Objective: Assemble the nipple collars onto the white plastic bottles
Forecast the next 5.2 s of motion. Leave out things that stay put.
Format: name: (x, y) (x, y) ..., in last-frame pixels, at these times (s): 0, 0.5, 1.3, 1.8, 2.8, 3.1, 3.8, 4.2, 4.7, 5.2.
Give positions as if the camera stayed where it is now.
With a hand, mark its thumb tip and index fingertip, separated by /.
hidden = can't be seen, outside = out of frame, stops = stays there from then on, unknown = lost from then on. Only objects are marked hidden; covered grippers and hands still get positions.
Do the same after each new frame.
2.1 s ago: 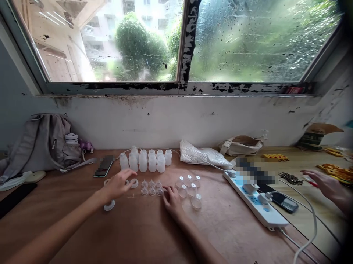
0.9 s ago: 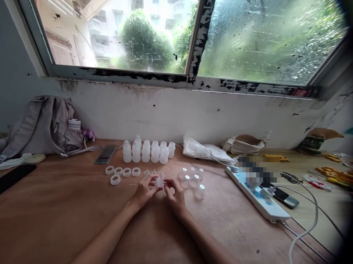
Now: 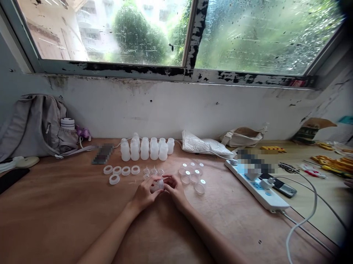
left hand: (161, 190)/(162, 179) (160, 189)/(162, 178) (157, 188)/(161, 179) (157, 185)/(158, 177) (158, 186)/(158, 182) (158, 184)/(159, 181) (160, 182)/(160, 181) (159, 182)/(160, 183) (159, 183)/(159, 186) (160, 185)/(158, 188)
right hand: (164, 185)/(164, 177) (163, 182)/(163, 176) (162, 182)/(162, 182) (162, 184)/(161, 179) (162, 186)/(162, 183) (162, 185)/(161, 182) (161, 181)/(160, 183) (161, 182)/(159, 182) (161, 182)/(162, 187) (161, 185)/(164, 188)

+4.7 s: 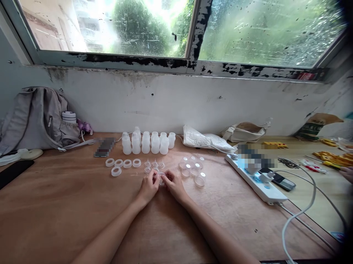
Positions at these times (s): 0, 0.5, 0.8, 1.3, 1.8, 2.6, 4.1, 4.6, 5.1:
white screw collar ring: (160, 179) (162, 181) (162, 182) (161, 179) (161, 180) (160, 177) (157, 177) (139, 166) (138, 164)
clear silicone nipple: (161, 176) (162, 178) (162, 178) (161, 176) (161, 177) (160, 176) (157, 175) (139, 164) (138, 163)
left hand: (160, 175)/(160, 178) (161, 177)/(159, 180) (161, 177)/(159, 181) (160, 175)/(160, 177) (160, 176)/(159, 178) (160, 179)/(160, 175) (162, 179)/(160, 173) (144, 164)/(143, 160) (140, 162)/(141, 160)
right hand: (162, 175)/(163, 179) (162, 177)/(165, 180) (161, 177)/(164, 180) (163, 176)/(161, 176) (162, 177)/(162, 179) (164, 178)/(162, 175) (165, 174)/(165, 175) (161, 134)/(158, 132) (151, 134)/(148, 133)

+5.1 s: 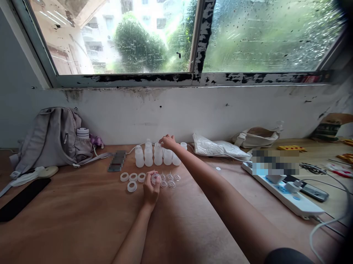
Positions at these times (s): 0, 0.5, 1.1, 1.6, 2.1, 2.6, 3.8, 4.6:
white screw collar ring: (155, 179) (158, 180) (160, 183) (166, 181) (167, 181) (166, 180) (166, 183) (167, 185)
white plastic bottle: (163, 146) (161, 136) (184, 187) (177, 187) (178, 186) (178, 187) (177, 189) (178, 192)
left hand: (158, 177)/(158, 174) (161, 178)/(160, 175) (166, 182)/(164, 176) (163, 178)/(164, 176) (165, 179)/(164, 177) (162, 178)/(163, 174) (163, 179)/(158, 174) (166, 179)/(169, 180)
right hand: (163, 145)/(159, 144) (165, 132)/(163, 132) (185, 182)/(187, 174) (177, 196)/(177, 181) (181, 191)/(180, 182) (179, 194)/(180, 182) (179, 195)/(178, 183) (178, 198)/(178, 186)

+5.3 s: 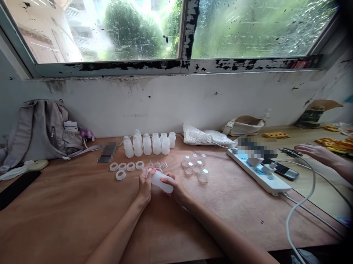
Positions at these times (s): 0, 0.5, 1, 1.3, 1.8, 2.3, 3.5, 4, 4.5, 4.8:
white screw collar ring: (154, 175) (150, 165) (157, 162) (169, 173) (172, 171) (178, 185) (177, 188) (169, 178) (176, 148) (161, 120)
clear silicone nipple: (151, 172) (147, 160) (157, 157) (172, 169) (175, 168) (184, 184) (182, 188) (175, 177) hidden hidden
white plastic bottle: (163, 183) (158, 177) (157, 177) (162, 183) (162, 181) (166, 187) (167, 190) (158, 182) (163, 147) (153, 122)
clear dome cap: (203, 176) (203, 176) (201, 166) (184, 161) (179, 168) (184, 184) (182, 188) (175, 177) (181, 149) (165, 119)
left hand: (154, 168)/(154, 169) (158, 170)/(156, 167) (160, 172)/(156, 166) (168, 180)/(166, 171) (167, 181)/(166, 172) (170, 189)/(171, 179) (167, 180)/(168, 181) (157, 172)/(159, 173) (139, 163)/(143, 162) (138, 162)/(139, 162)
right hand: (162, 178)/(163, 179) (175, 168)/(174, 166) (193, 166)/(196, 160) (184, 159)/(184, 154) (177, 167)/(176, 162) (186, 160)/(180, 172) (177, 168)/(170, 170) (176, 170)/(172, 171) (184, 150)/(183, 146) (165, 120)/(166, 115)

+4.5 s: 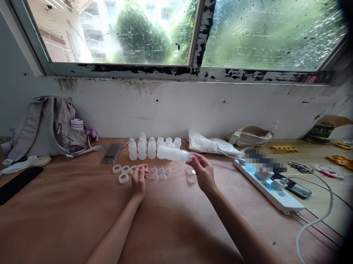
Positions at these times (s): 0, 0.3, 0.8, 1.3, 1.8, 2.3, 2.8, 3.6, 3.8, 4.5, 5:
white screw collar ring: (184, 155) (169, 126) (152, 128) (160, 126) (165, 126) (155, 127) (153, 131) (151, 137) stops
white plastic bottle: (170, 153) (161, 126) (148, 132) (156, 131) (160, 132) (151, 132) (150, 140) stops
clear dome cap: (189, 157) (173, 125) (155, 124) (163, 123) (168, 122) (158, 123) (155, 127) (151, 134) stops
white screw collar ring: (143, 170) (143, 170) hidden hidden hidden hidden hidden hidden hidden (155, 176) (159, 177)
left hand: (144, 167)/(147, 167) (142, 166)/(143, 166) (144, 166)/(145, 166) (145, 166)/(146, 166) (146, 167)/(146, 166) (145, 167)/(146, 166) (145, 166)/(147, 166) (146, 169)/(148, 168) (145, 171)/(147, 169) (161, 175)/(159, 175) (166, 178)/(162, 172)
right hand: (192, 158)/(190, 153) (173, 125)/(174, 121) (154, 124)/(154, 121) (163, 122)/(164, 119) (167, 121)/(167, 119) (157, 123)/(157, 120) (150, 135)/(150, 132) (169, 166)/(166, 164) (168, 178)/(166, 175) (170, 177)/(168, 172) (169, 178)/(168, 171)

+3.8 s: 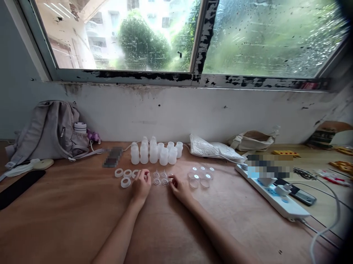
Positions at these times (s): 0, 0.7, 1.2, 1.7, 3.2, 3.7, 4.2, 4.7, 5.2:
white screw collar ring: hidden (158, 181) (162, 181) (166, 187) (166, 183) (167, 185) stops
left hand: (148, 175)/(150, 173) (164, 180)/(162, 180) (169, 183)/(165, 177) (166, 179)/(168, 180) (166, 184)/(167, 180) (166, 183)/(166, 187) stops
right hand: (171, 183)/(168, 179) (173, 181)/(171, 177) (172, 183)/(171, 176) (170, 181)/(169, 181) (170, 185)/(169, 181) (170, 183)/(168, 184) stops

